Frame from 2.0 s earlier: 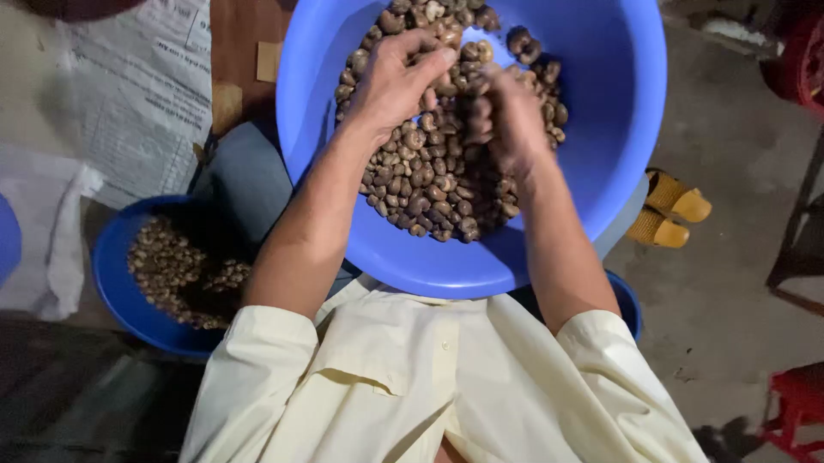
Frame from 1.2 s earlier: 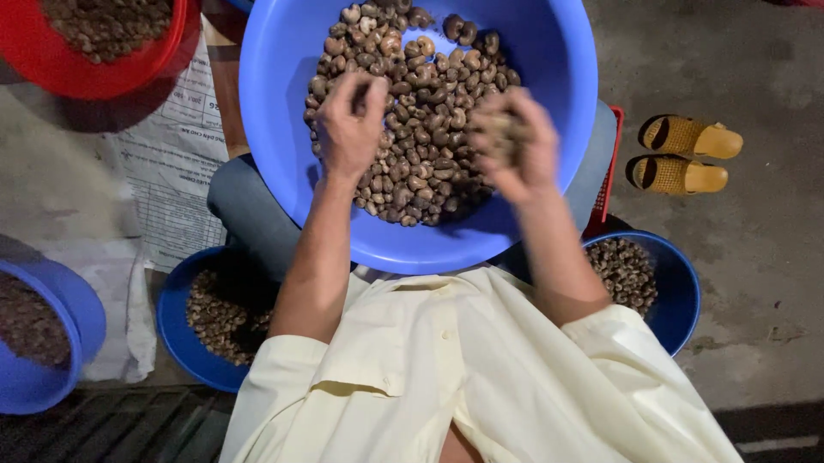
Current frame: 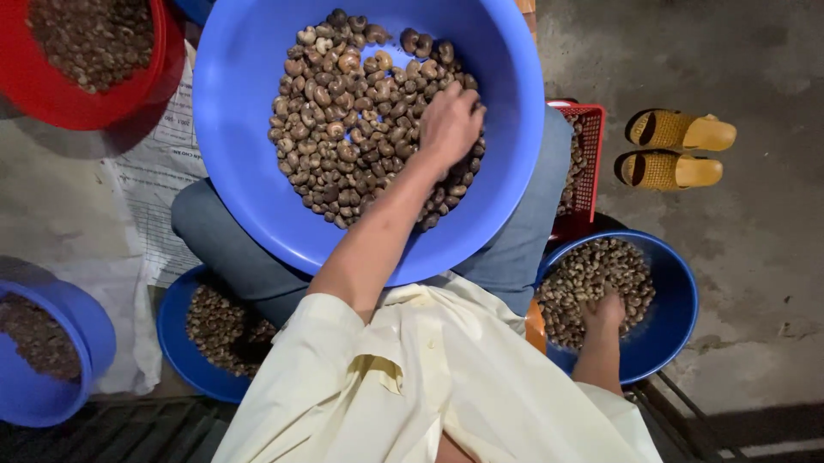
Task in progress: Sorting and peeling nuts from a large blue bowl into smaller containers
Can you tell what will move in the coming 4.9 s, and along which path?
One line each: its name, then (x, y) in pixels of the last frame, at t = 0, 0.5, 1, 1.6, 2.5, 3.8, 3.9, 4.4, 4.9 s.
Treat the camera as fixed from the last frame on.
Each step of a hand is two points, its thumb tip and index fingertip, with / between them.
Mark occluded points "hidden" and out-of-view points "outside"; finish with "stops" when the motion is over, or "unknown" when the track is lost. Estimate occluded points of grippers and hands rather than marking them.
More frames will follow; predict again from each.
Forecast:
left hand: (481, 109)/(474, 98) (386, 97)/(389, 102) (320, 93)/(314, 70) (314, 103)/(317, 66) (309, 102)/(319, 93) (271, 69)/(284, 68) (258, 72)/(279, 73) (337, 135)/(348, 135) (353, 122)/(345, 115)
right hand: (609, 288)/(608, 289) (615, 178)/(637, 160) (340, 130)/(335, 86) (339, 135)/(346, 88) (354, 170)/(350, 126) (369, 170)/(366, 131) (363, 161)/(357, 127) (372, 132)/(365, 106) (350, 108)/(340, 89)

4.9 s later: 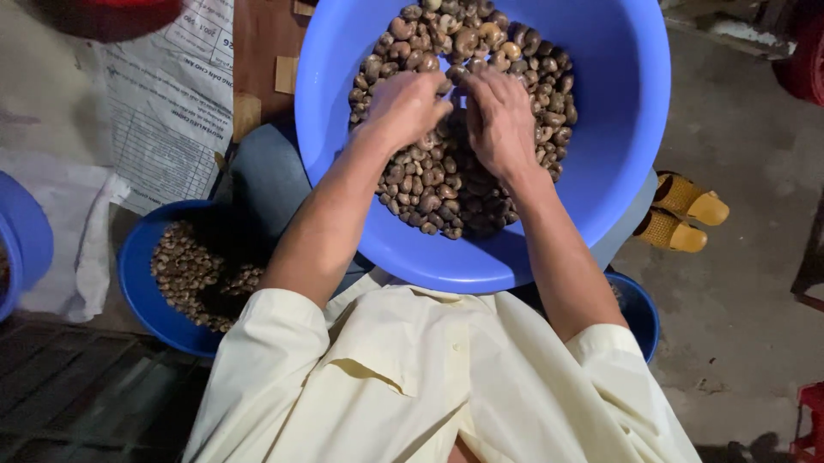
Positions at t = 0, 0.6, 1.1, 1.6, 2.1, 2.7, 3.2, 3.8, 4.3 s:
left hand: (451, 110)/(442, 98) (437, 82)/(434, 78) (432, 74)/(426, 78) (434, 82)/(430, 87) (445, 70)/(442, 67) (430, 20)/(437, 49) (434, 19)/(439, 24) (446, 28)/(441, 43) (446, 46)/(447, 56)
right hand: (469, 99)/(464, 76) (466, 93)/(477, 67) (467, 47)/(464, 26) (472, 88)/(479, 69) (463, 76)/(471, 50) (492, 4)/outside (457, 57)/(458, 47) (467, 48)/(467, 42) (478, 66)/(478, 43)

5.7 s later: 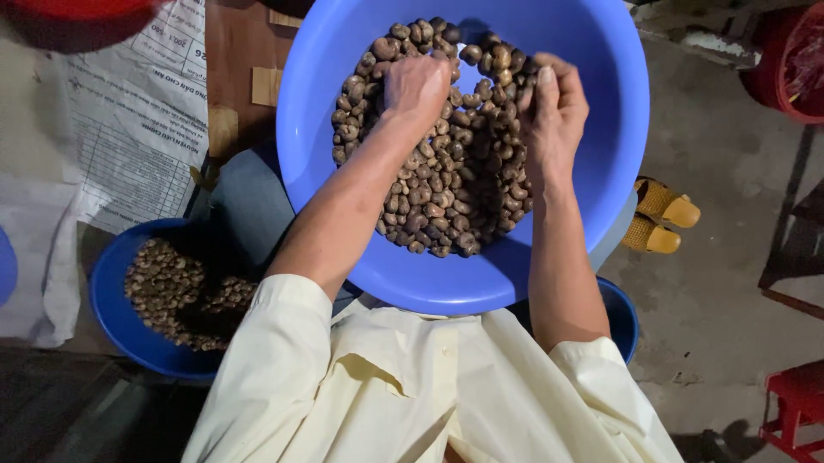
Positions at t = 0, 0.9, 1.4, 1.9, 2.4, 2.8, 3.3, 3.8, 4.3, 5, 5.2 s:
handful of brown cashew nuts: hidden (404, 59) (389, 50) (380, 35) (381, 31) (384, 32) (383, 33) (382, 34) (388, 35) (414, 65) (433, 52)
left hand: (434, 68)/(432, 87) (419, 28)/(413, 51) (412, 24)/(413, 37) (408, 22)/(411, 39) (411, 22)/(411, 39) (412, 25)/(414, 40) (409, 28)/(411, 43) (407, 27)/(410, 43) (412, 34)/(413, 43) (427, 65)/(427, 51) (440, 67)/(433, 47)
right hand: (543, 69)/(536, 59) (468, 100)/(480, 85) (486, 52)/(485, 54) (448, 71)/(455, 48) (438, 48)/(443, 36) (444, 76)/(466, 57) (466, 44)/(463, 63) (439, 39)/(458, 31) (443, 70)/(462, 67) (591, 86)/(573, 98) (581, 90)/(562, 106)

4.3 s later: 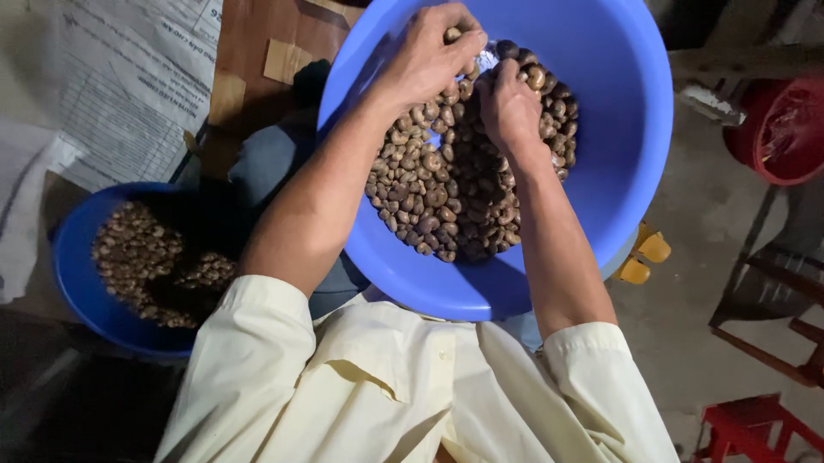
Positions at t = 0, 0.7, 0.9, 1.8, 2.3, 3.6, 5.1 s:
large blue plastic bowl: (494, 139) (494, 139) (494, 139) (494, 139) (494, 139) (494, 139) (496, 157)
handful of brown cashew nuts: (455, 36) (461, 69) (477, 60) hidden hidden (490, 233) (555, 354)
left hand: (479, 39)/(477, 49) (475, 72)/(475, 58) (482, 76)/(477, 55) (457, 88)/(452, 79) (459, 84)/(463, 79) (539, 253)/(542, 245) (481, 306)/(484, 298)
right hand: (484, 79)/(501, 80) (632, 121)/(612, 129) (621, 122)/(600, 135) (483, 94)/(500, 78) (514, 65)/(517, 72) (493, 168)/(473, 176) (568, 347)/(569, 352)

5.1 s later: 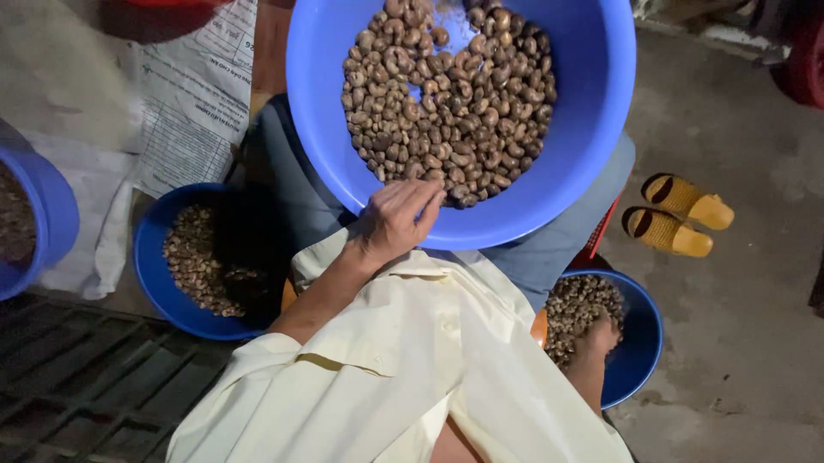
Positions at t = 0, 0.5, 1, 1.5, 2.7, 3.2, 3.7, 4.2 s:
large blue plastic bowl: (461, 75) (439, 78) (420, 68) (445, 42) (463, 57) stops
handful of brown cashew nuts: hidden hidden hidden hidden hidden hidden (530, 93) (488, 85)
left hand: (443, 193)/(444, 184) (415, 196)/(419, 184) (385, 164)/(390, 149) (390, 128)/(391, 121) (470, 203)/(479, 174) (445, 136)/(444, 140) (445, 128)/(459, 114) (419, 125)/(425, 120)
right hand: (609, 311)/(613, 320) (608, 183)/(641, 162) (489, 148)/(501, 127) (541, 120)/(564, 90) (509, 89)/(508, 72) (490, 92)/(494, 85) (542, 57)/(529, 67) (479, 77)/(475, 78)

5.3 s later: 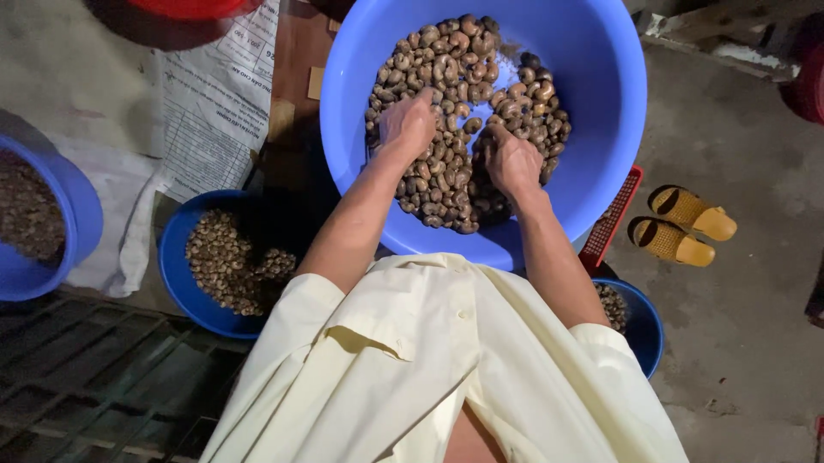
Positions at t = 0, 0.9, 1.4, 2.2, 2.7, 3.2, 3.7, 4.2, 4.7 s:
handful of brown cashew nuts: hidden (494, 122) hidden hidden (526, 95) (514, 96) (502, 97) (491, 98) (481, 120)
left hand: (438, 110)/(429, 84) (443, 118)/(444, 105) (454, 86)/(448, 80) (445, 97)/(453, 96) (453, 96)/(459, 98) (449, 95)/(457, 97) (450, 96)/(458, 101) (450, 92)/(458, 94) (469, 90)/(483, 79)
right hand: (489, 144)/(487, 136) (478, 116)/(484, 112) (511, 75)/(505, 92) (480, 77)/(478, 59) (510, 82)/(505, 94) (500, 72)/(497, 60) (502, 50)/(499, 37) (482, 87)/(489, 91) (490, 89)/(475, 101)

